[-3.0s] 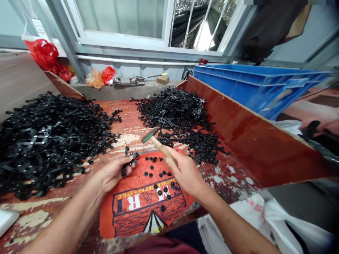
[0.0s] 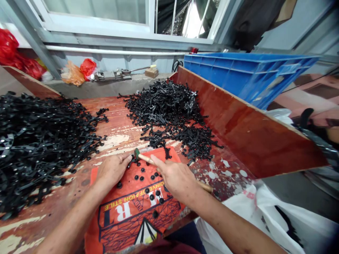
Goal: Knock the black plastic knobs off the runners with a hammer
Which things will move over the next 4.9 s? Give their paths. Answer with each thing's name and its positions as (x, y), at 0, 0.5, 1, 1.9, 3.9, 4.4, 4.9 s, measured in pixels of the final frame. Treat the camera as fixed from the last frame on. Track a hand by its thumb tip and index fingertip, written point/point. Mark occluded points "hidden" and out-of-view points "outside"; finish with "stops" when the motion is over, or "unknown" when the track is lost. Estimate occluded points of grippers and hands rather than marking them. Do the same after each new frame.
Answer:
wooden-handled hammer: (167, 170) (186, 150) (196, 165) stops
black plastic runner: (125, 169) (101, 149) hidden hidden hidden hidden hidden
left hand: (131, 156)/(133, 156) (115, 145)/(114, 148) unknown
right hand: (163, 168)/(153, 153) (186, 151)/(180, 142) (150, 162)/(149, 165) (152, 160)/(150, 163) (140, 215)/(141, 215) (143, 181)/(140, 179) (185, 151)/(183, 152)

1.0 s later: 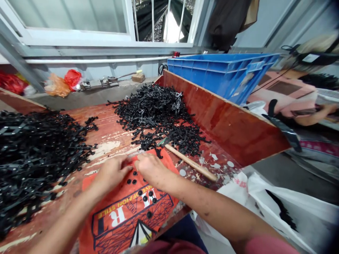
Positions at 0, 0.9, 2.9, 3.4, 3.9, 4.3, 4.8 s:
black plastic runner: hidden hidden hidden hidden (169, 149) (125, 202) outside
right hand: (140, 165)/(139, 169) (142, 163)/(140, 166) (131, 218)/(133, 218) (132, 185)/(129, 183) (171, 151)/(169, 151) (143, 204)/(140, 207) (180, 164)/(180, 153)

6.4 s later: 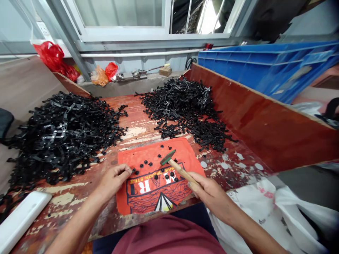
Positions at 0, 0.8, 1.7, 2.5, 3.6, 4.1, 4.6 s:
wooden-handled hammer: (186, 176) (177, 177) (173, 178) (160, 178) (156, 179) (148, 167) (162, 169)
black plastic runner: (129, 173) (129, 174) (130, 175) (128, 178) (126, 178) (136, 175) (142, 164)
left hand: (134, 170)/(127, 178) (135, 170)/(129, 178) (136, 171)/(131, 179) (135, 173)/(134, 173) (134, 173)/(129, 174) (144, 173)/(134, 162) (143, 162)/(139, 159)
right hand: (189, 183)/(180, 177) (181, 179)/(166, 166) (177, 181)/(164, 167) (163, 182)/(151, 166) (160, 182)/(150, 168) (147, 179)/(147, 177) (152, 176)/(153, 174)

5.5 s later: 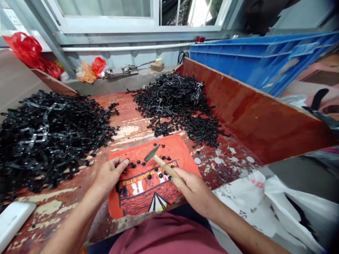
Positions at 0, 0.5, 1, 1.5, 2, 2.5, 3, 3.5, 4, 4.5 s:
wooden-handled hammer: (171, 172) (160, 168) (154, 172) (174, 162) (169, 166) (163, 163) (160, 166) (159, 157) (163, 164) (161, 152)
black plastic runner: (124, 174) (124, 175) (123, 175) (126, 171) (129, 169) (130, 171) (130, 171) (131, 170) (132, 169) (132, 167)
left hand: (131, 161)/(126, 169) (130, 162)/(127, 168) (130, 161)/(126, 170) (137, 160)/(131, 168) (138, 162)/(134, 167) (134, 162)/(131, 167) (134, 161)/(131, 162) (135, 162)/(130, 163) (135, 162)/(130, 164) (137, 157)/(132, 153)
right hand: (173, 176)/(170, 182) (166, 175)/(155, 159) (159, 176)/(148, 161) (177, 166)/(166, 150) (172, 170)/(162, 154) (165, 168)/(155, 152) (165, 170)/(154, 154) (164, 167)/(154, 152) (164, 167)/(152, 153) (154, 165)/(154, 157)

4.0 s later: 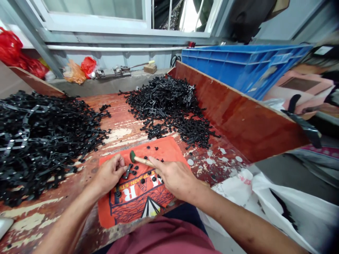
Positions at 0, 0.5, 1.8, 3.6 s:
wooden-handled hammer: (157, 167) (154, 156) (176, 173) (163, 162)
left hand: (128, 166)/(122, 169) (129, 162)/(124, 157) (132, 165)/(127, 180) (132, 164)/(127, 177)
right hand: (157, 171)/(145, 157) (147, 169)/(147, 161) (180, 177)/(170, 176) (167, 168)/(158, 152)

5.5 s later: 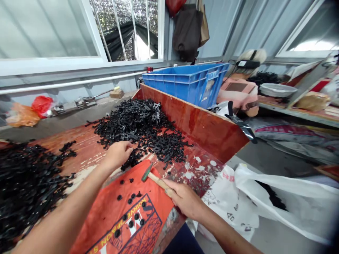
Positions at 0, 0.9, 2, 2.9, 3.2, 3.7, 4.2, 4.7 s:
wooden-handled hammer: (165, 187) hidden (166, 187) (165, 188) (165, 188) (165, 189) (141, 198) (140, 187)
black plastic runner: (132, 147) (106, 200) (94, 206) (96, 197) (103, 196) (106, 196) (107, 196) (109, 197)
left hand: (130, 148)/(130, 151) (113, 193)/(104, 207) (97, 194)/(103, 212) (107, 196)/(108, 198) (114, 195)/(116, 195) (116, 196)/(115, 197) unknown

